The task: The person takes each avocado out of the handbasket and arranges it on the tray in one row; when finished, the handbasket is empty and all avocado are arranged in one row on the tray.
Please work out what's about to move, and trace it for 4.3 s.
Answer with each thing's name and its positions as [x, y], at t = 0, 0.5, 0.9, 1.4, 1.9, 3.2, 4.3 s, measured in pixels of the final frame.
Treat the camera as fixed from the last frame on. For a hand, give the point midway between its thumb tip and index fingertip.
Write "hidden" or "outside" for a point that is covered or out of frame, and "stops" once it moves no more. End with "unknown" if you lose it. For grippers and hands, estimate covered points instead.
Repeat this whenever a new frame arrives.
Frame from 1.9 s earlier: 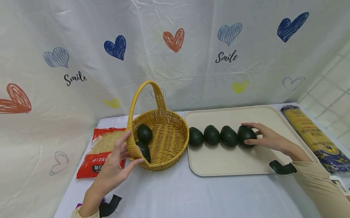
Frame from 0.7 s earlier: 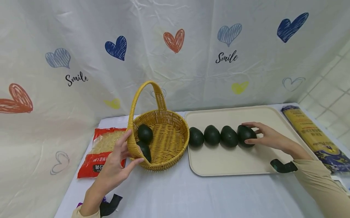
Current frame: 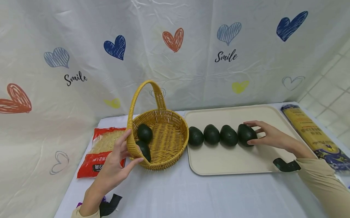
right hand: [251, 133] [251, 134] [252, 133] [253, 130] [253, 134] [250, 133] [164, 142]

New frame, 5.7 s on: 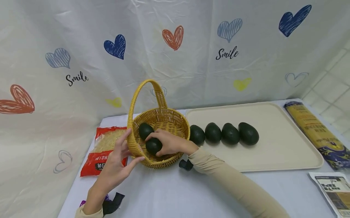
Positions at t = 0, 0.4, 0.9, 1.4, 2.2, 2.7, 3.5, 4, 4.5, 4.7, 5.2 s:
dark green avocado: [154, 146] [164, 141] [161, 145] [158, 145] [153, 148] [169, 137] [159, 141] [167, 141] [168, 142] [168, 142] [182, 125]
right hand: [155, 149] [166, 144] [164, 145] [161, 145] [155, 150] [171, 141] [160, 143] [164, 139] [167, 143] [166, 143] [182, 124]

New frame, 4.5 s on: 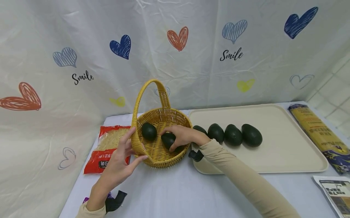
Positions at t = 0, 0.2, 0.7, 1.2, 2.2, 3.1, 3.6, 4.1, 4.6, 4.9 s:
dark green avocado: [171, 142] [171, 142] [186, 125] [259, 116] [271, 135] stops
right hand: [169, 143] [169, 143] [185, 124] [262, 113] [270, 132] [275, 129] [274, 122] [220, 115] [168, 132] [154, 134]

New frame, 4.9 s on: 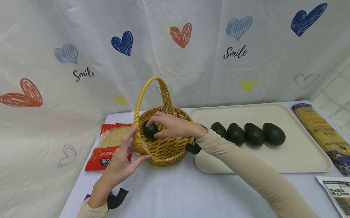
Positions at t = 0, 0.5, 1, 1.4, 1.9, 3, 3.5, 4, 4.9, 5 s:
dark green avocado: [150, 129] [150, 129] [151, 131] [156, 134] [158, 133] [252, 110] [302, 125] [297, 135] stops
right hand: [156, 132] [151, 129] [150, 132] [156, 136] [156, 135] [251, 110] [300, 122] [294, 135] [296, 131] [297, 130]

